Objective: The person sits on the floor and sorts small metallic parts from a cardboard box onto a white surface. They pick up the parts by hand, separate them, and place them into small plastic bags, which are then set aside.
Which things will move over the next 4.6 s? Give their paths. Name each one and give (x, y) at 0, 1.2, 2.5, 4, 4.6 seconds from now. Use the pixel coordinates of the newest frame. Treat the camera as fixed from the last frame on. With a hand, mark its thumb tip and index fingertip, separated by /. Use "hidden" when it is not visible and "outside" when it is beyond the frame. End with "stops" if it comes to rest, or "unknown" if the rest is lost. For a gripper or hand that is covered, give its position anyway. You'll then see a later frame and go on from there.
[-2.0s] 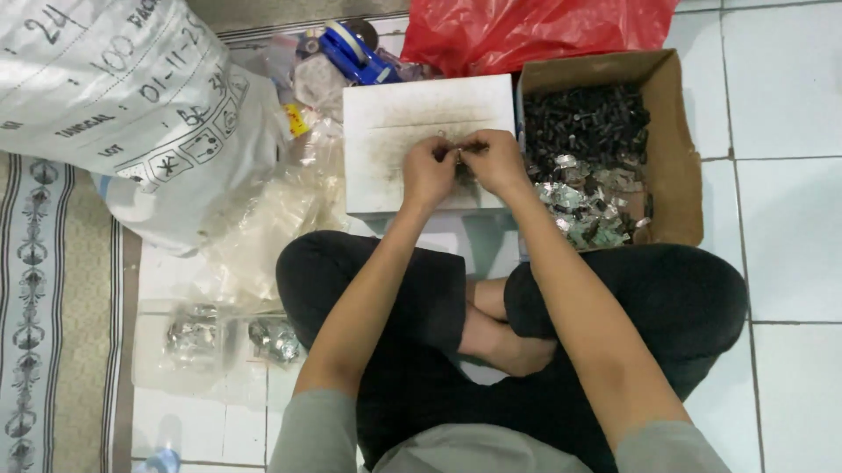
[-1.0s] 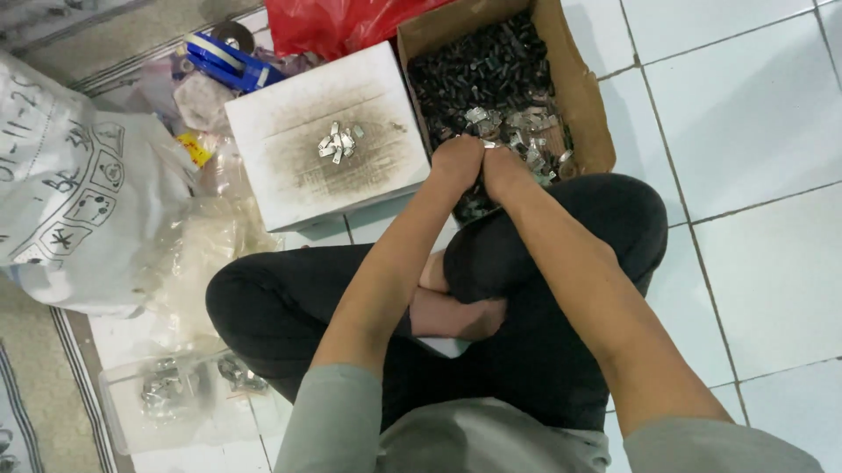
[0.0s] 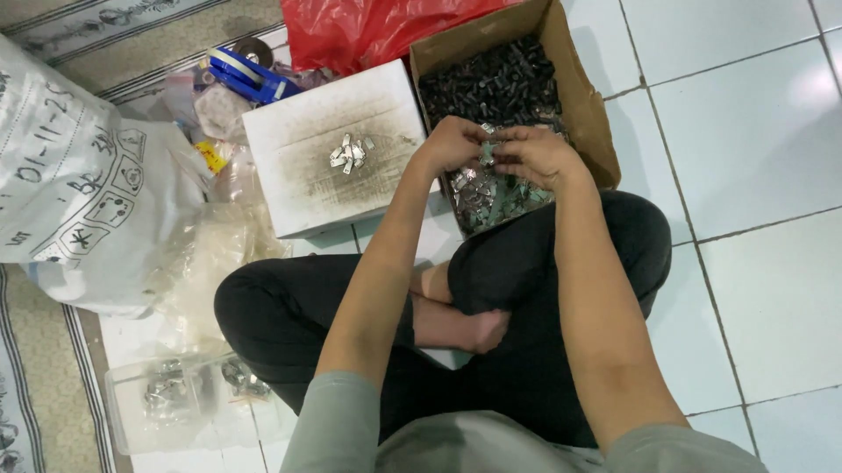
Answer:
handful of small silver metal plates: (487, 152) (356, 141) hidden hidden hidden
left hand: (482, 150)/(489, 137) (346, 151)/(351, 131) (471, 159)/(477, 163) (495, 149)/(499, 143) (475, 142)/(490, 138)
right hand: (492, 150)/(491, 136) (378, 135)/(364, 127) (511, 178)/(509, 170) (510, 129)/(515, 129) (508, 173)/(508, 168)

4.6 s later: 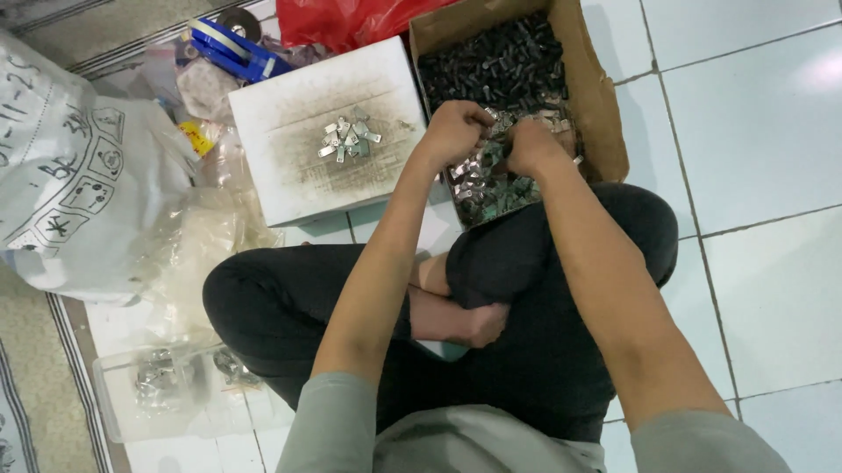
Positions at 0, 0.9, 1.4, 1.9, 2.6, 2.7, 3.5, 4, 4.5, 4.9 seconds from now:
pile of small silver metal plates: (347, 139) (347, 139) (347, 139) (347, 139) (347, 139) (347, 139) (347, 139) (352, 126) stops
handful of small silver metal plates: (484, 125) (470, 132) (472, 133) (461, 133) (459, 138) (445, 138) hidden hidden hidden hidden
left hand: (476, 126)/(492, 121) (471, 118)/(479, 116) (475, 121)/(481, 117) (462, 120)/(469, 116) (447, 114)/(470, 111) (438, 117)/(453, 112) (310, 140)/(311, 121) (334, 152)/(336, 128) (267, 148)/(270, 135) (227, 164)/(226, 155)
right hand: (509, 159)/(509, 153) (479, 168)/(481, 173) (518, 146)/(518, 146) (474, 162)/(476, 161) (484, 127)/(485, 117) (458, 130)/(462, 123) (387, 102)/(377, 90) (376, 122)/(369, 105) (370, 124)/(364, 106) (364, 125)/(358, 110)

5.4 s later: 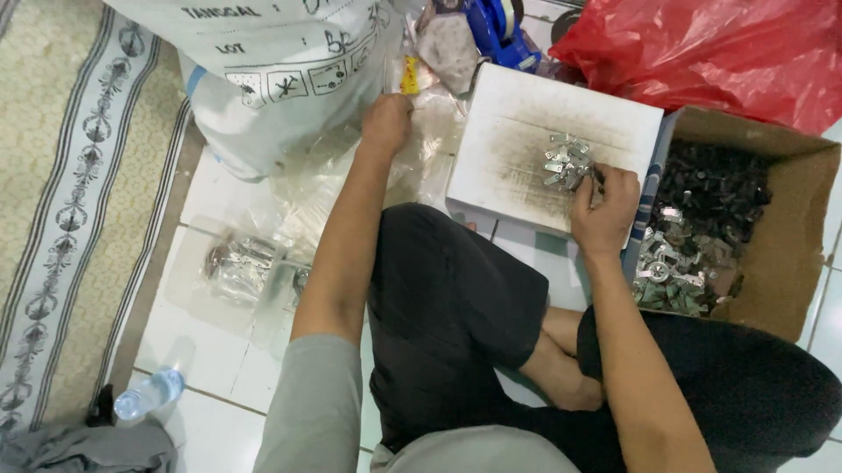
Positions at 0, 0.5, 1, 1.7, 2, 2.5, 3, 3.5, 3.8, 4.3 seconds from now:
small clear plastic bag: hidden (505, 141) (577, 222) (562, 254) (548, 251) (551, 241) (554, 236) (561, 228) (566, 234) (567, 216)
left hand: (403, 116)/(405, 118) (513, 126)/(506, 125) (583, 228)/(572, 201) (568, 238)/(561, 234) (554, 238)/(548, 237) (540, 230)/(536, 235) (550, 220)/(550, 229) (560, 216)/(565, 210) (559, 223)/(555, 223) (573, 244)/(574, 190)
right hand: (590, 177)/(595, 166) (588, 176)/(587, 161) (597, 206)/(591, 215) (572, 258)/(580, 249) (548, 246)/(553, 237) (574, 229)/(567, 226) (554, 235)/(565, 216) (566, 226)/(572, 211) (564, 236)/(574, 213) (579, 211)/(578, 207)

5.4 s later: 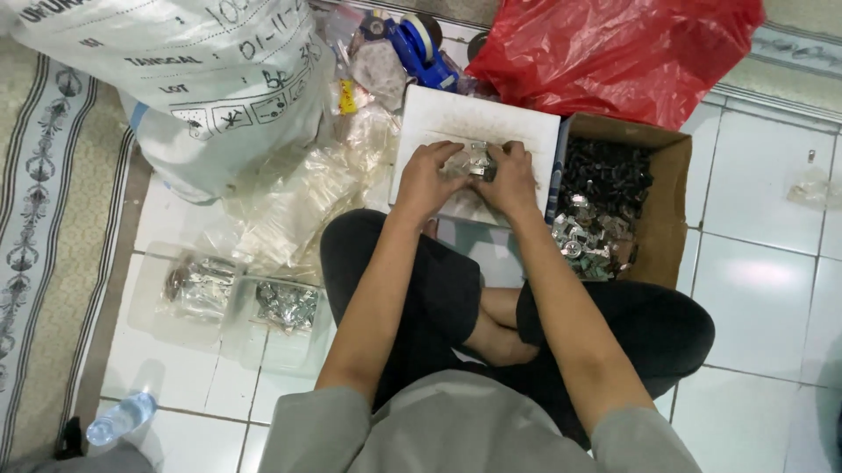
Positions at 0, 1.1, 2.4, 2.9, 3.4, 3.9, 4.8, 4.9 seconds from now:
small clear plastic bag: (462, 162) (463, 163) (455, 156) (463, 158) (459, 161) (446, 145) (459, 156) (460, 159)
left hand: (470, 180)/(463, 146) (471, 176)/(467, 146) (462, 167)/(454, 138) (471, 173)/(463, 143) (470, 174)/(463, 143) (457, 152)/(445, 125) (470, 166)/(461, 140) (471, 168)/(464, 140)
right hand: (472, 182)/(489, 148) (477, 159)/(476, 147) (480, 163)/(475, 153) (476, 149)/(481, 133) (478, 158)/(469, 143) (492, 155)/(487, 144) (500, 194)/(483, 163) (496, 187)/(484, 173)

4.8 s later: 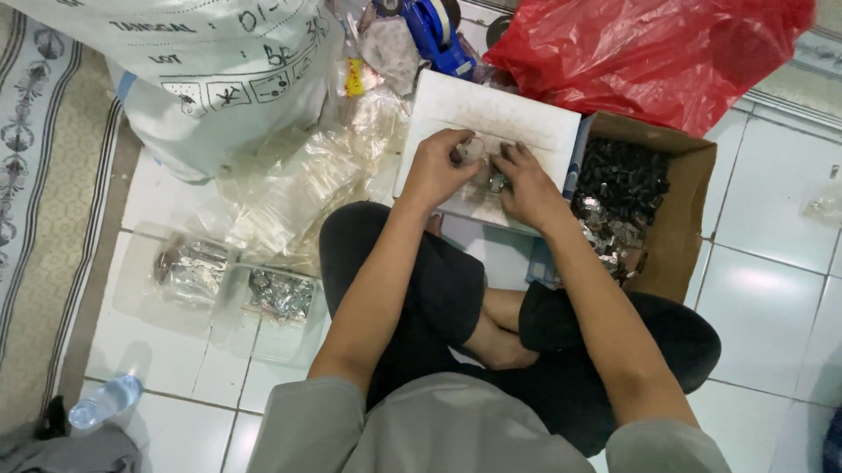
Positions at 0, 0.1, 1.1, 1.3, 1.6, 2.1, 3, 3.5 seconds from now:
right hand: (508, 192)/(493, 158) (505, 184)/(493, 169) (481, 153)/(478, 144) (481, 155)/(475, 147) (501, 189)/(527, 163) (486, 171)/(487, 160) (481, 142)/(484, 133) (483, 188)/(506, 136)

